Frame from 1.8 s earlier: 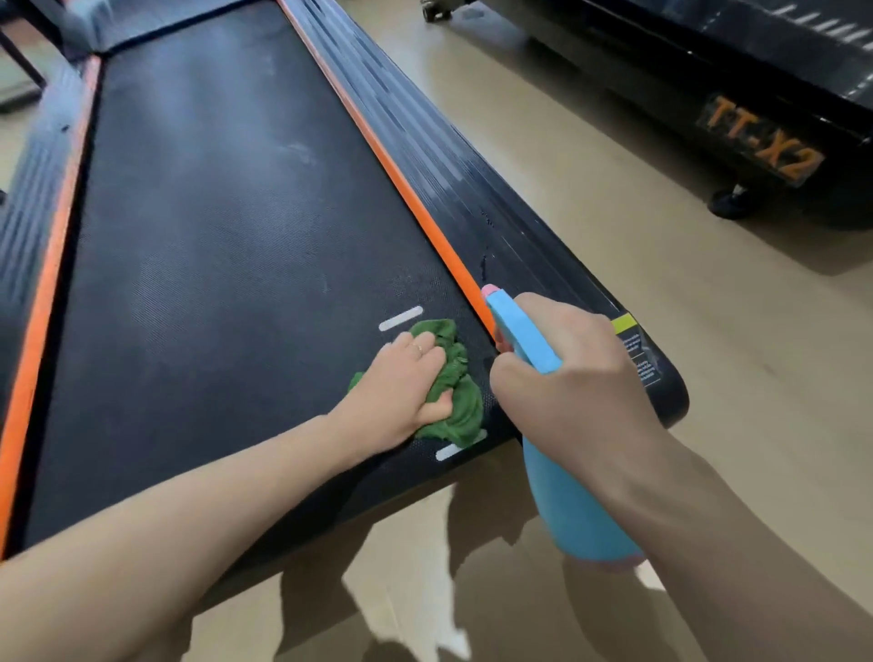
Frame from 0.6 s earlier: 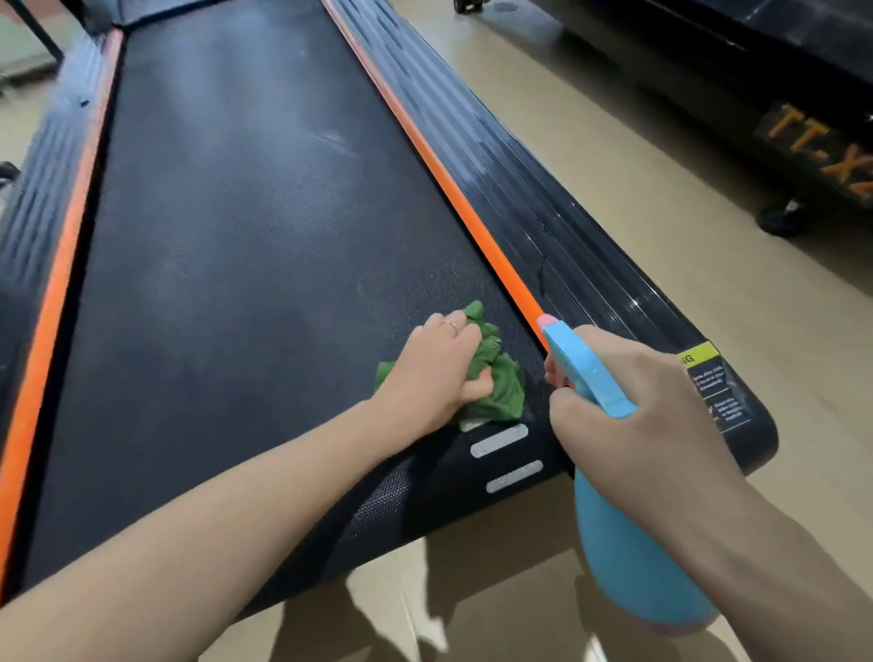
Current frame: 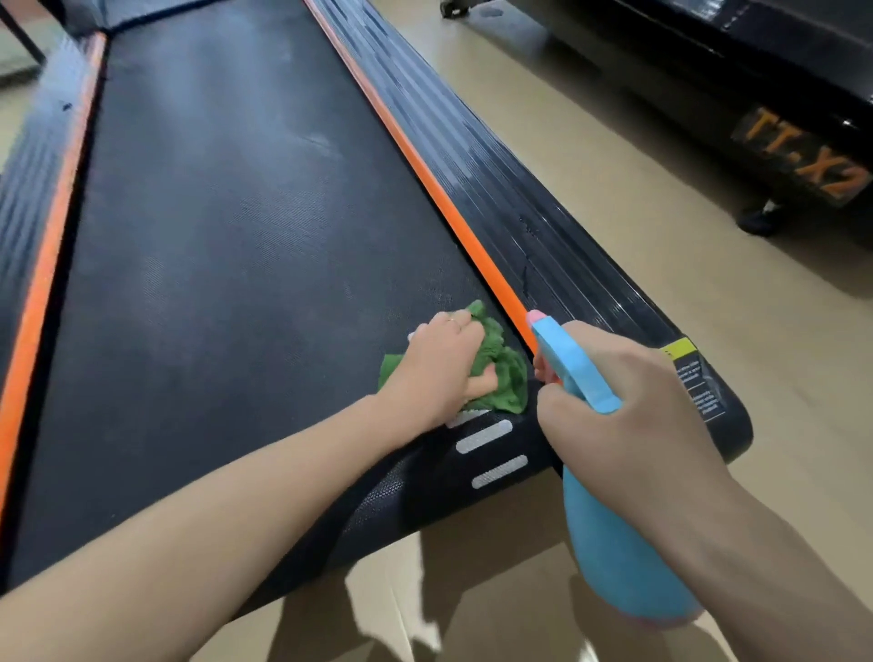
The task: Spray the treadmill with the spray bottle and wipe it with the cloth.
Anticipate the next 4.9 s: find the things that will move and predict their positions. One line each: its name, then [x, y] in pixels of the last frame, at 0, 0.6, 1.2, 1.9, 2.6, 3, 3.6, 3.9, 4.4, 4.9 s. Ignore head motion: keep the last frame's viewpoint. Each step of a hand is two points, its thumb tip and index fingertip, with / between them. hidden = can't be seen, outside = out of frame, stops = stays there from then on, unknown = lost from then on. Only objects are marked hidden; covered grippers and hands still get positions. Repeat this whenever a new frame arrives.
blue spray bottle with pink nozzle: [610, 485] [645, 496] [534, 421] [472, 259] [529, 130] [524, 129] [507, 141] [488, 121] [468, 84] [466, 83]
green cloth: [467, 363] [440, 396] [401, 315] [397, 314] [435, 318] [408, 273] [431, 289] [396, 234] [419, 256] [418, 261]
left hand: [487, 366]/[466, 358] [459, 396]/[433, 386] [410, 300]/[393, 298] [413, 302]/[394, 304] [444, 305]/[433, 312] [413, 258]/[402, 256] [453, 271]/[437, 265] [406, 221]/[395, 216] [424, 234]/[415, 250] [417, 244]/[413, 244]
right hand: [562, 394]/[573, 395] [590, 398]/[598, 396] [493, 346]/[489, 344] [411, 197]/[416, 200] [499, 86]/[486, 92] [514, 120]/[481, 72] [501, 117]/[473, 86] [475, 94]/[453, 73] [451, 62]/[425, 54] [452, 64]/[423, 49]

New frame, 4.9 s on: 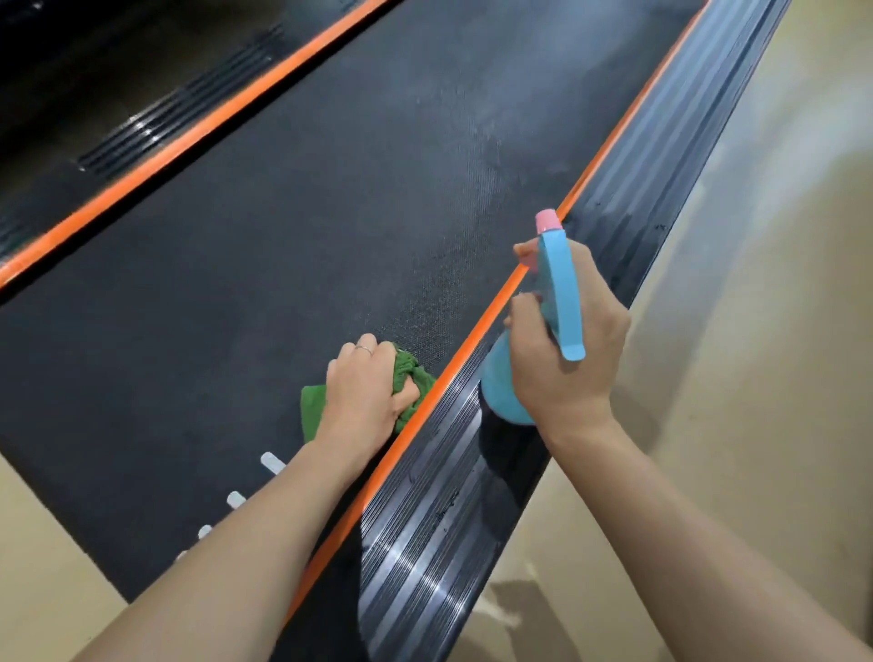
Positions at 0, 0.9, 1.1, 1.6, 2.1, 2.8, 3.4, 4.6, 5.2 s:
blue spray bottle with pink nozzle: [529, 334] [519, 308] [532, 302] [574, 246] [569, 240] [564, 264] [571, 247] [655, 284] [658, 257]
green cloth: [371, 396] [373, 393] [378, 390] [387, 383] [439, 312] [423, 330] [472, 278] [447, 308] [482, 262]
left hand: [398, 377]/[384, 379] [394, 379]/[383, 381] [406, 371]/[387, 378] [404, 372]/[389, 376] [462, 287]/[443, 294] [443, 362]/[423, 315] [487, 262]/[470, 270] [469, 324]/[457, 307] [502, 257]/[490, 244]
right hand: [537, 300]/[526, 253] [513, 272]/[493, 233] [519, 270]/[491, 237] [566, 227]/[527, 203] [563, 221]/[527, 189] [561, 227]/[539, 185] [570, 210]/[547, 193] [626, 220]/[631, 219] [617, 186]/[632, 187]

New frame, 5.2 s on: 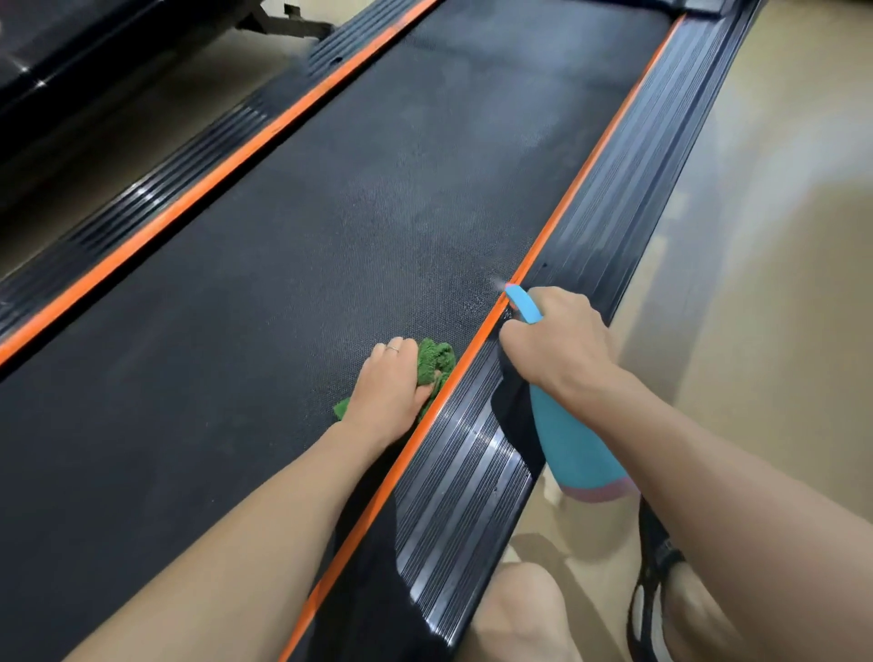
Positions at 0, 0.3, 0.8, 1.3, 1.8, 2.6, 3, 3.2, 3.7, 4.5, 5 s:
blue spray bottle with pink nozzle: [566, 407] [577, 389] [535, 243] [544, 231] [537, 245] [567, 216] [573, 205] [572, 208] [513, 233] stops
green cloth: [406, 382] [402, 384] [404, 375] [404, 380] [440, 330] [465, 295] [459, 300] [426, 347] [414, 347] [410, 373] [429, 313]
left hand: [429, 374]/[412, 364] [431, 370]/[409, 373] [426, 374]/[409, 380] [425, 378]/[408, 380] [452, 330]/[443, 319] [471, 306]/[469, 286] [472, 316]/[462, 301] [435, 365]/[428, 349] [418, 369]/[404, 352] [425, 376]/[408, 377] [442, 317]/[423, 309]
right hand: [522, 325]/[535, 330] [536, 311]/[546, 311] [528, 213]/[522, 204] [526, 216]/[513, 179] [531, 225]/[511, 197] [566, 195]/[553, 161] [572, 182]/[557, 154] [568, 186]/[555, 156] [504, 214]/[492, 187] stops

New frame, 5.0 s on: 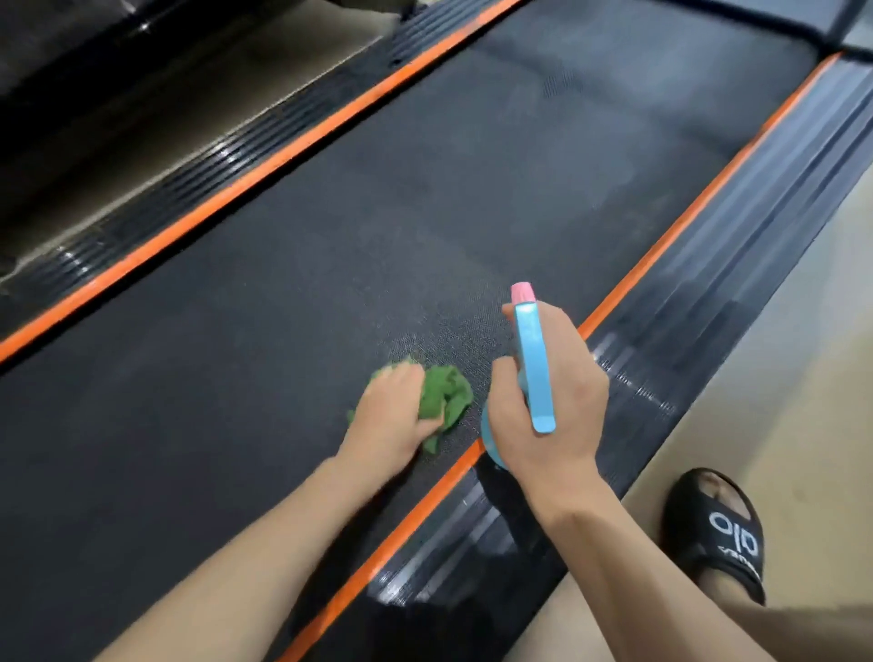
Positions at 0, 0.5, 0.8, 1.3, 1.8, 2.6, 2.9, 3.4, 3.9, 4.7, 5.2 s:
blue spray bottle with pink nozzle: [522, 385] [533, 381] [530, 377] [608, 412] [618, 474] [689, 431] [712, 428] [795, 421] [767, 275] [755, 199] [757, 191]
green cloth: [423, 403] [453, 282] [427, 411] [468, 311] [503, 312] [487, 375] [487, 375] [491, 368] [574, 284] [596, 246] [543, 286]
left hand: [437, 410]/[417, 397] [462, 277]/[446, 271] [440, 426]/[422, 411] [490, 307]/[469, 302] [523, 305]/[503, 295] [514, 378]/[493, 373] [516, 377]/[494, 368] [520, 366]/[498, 359] [597, 290]/[584, 276] [620, 243]/[608, 238] [549, 281]/[535, 266]
right hand: [519, 360]/[508, 316] [515, 364]/[509, 324] [521, 360]/[508, 323] [602, 349]/[581, 331] [605, 375]/[592, 382] [691, 344]/[694, 345] [713, 333]/[700, 338] [780, 311]/[780, 314] [763, 225]/[773, 222] [766, 163]/[737, 146] unknown

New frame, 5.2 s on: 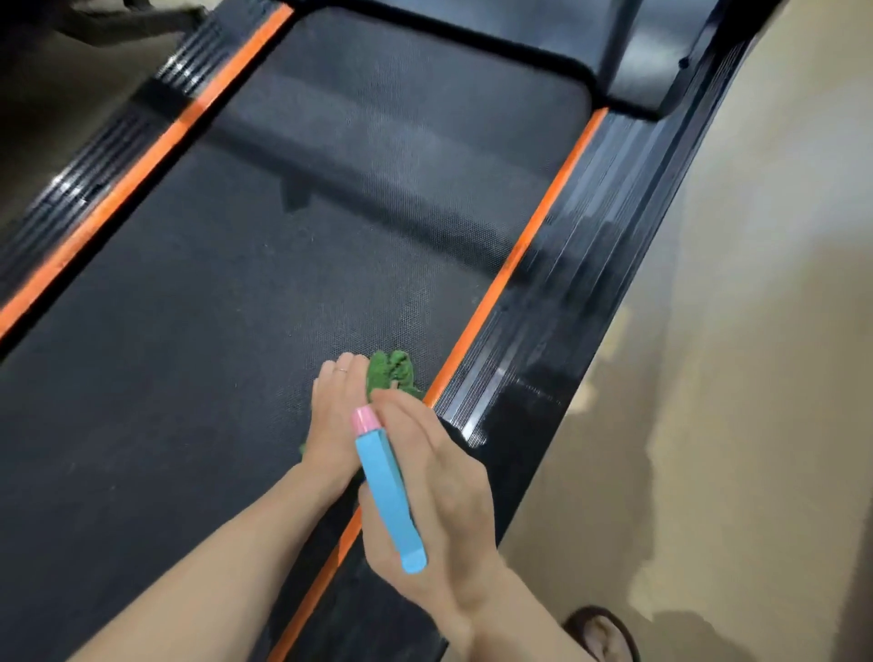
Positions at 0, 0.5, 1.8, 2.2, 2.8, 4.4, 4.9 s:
blue spray bottle with pink nozzle: [394, 511] [405, 483] [405, 491] [406, 490] [411, 495] [406, 500] [405, 500]
green cloth: [371, 393] [350, 461] [380, 405] [356, 452] [368, 400] [392, 376] [387, 370]
left hand: [375, 388]/[361, 369] [369, 457]/[349, 450] [389, 398]/[379, 387] [372, 463]/[351, 456] [383, 392]/[359, 393] [397, 375]/[394, 370] [385, 389]/[368, 380]

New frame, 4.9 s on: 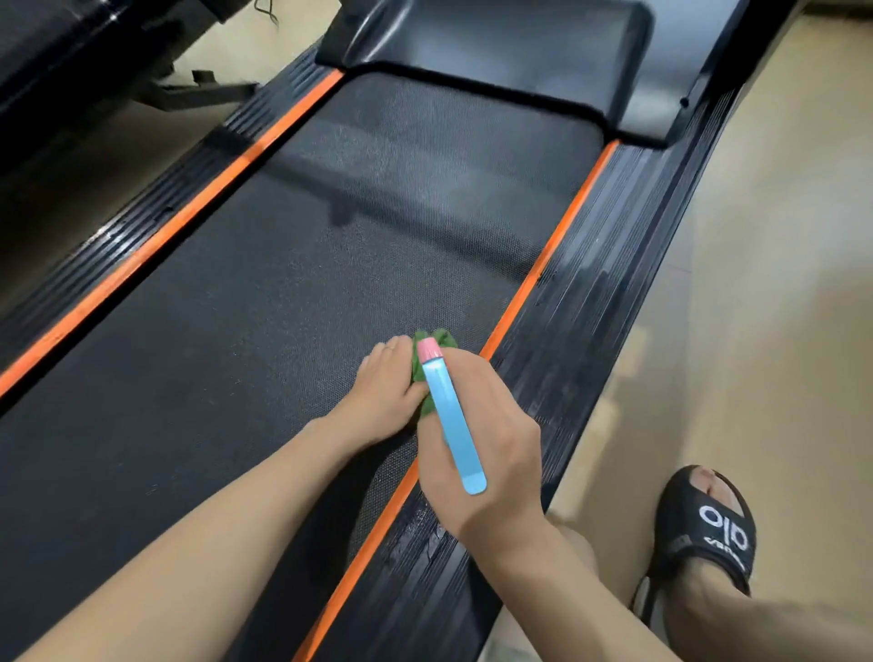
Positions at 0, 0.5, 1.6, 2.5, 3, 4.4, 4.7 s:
blue spray bottle with pink nozzle: [458, 439] [456, 437] [523, 438] [573, 388] [632, 300] [622, 247] [662, 227]
green cloth: [421, 366] [400, 372] [424, 363] [444, 336] [448, 329] [407, 339] [410, 337]
left hand: [419, 384]/[403, 376] [410, 371]/[382, 361] [446, 363]/[430, 349] [470, 339]/[450, 331] [472, 323]/[451, 321] [404, 313]/[390, 318] [406, 311]/[395, 317]

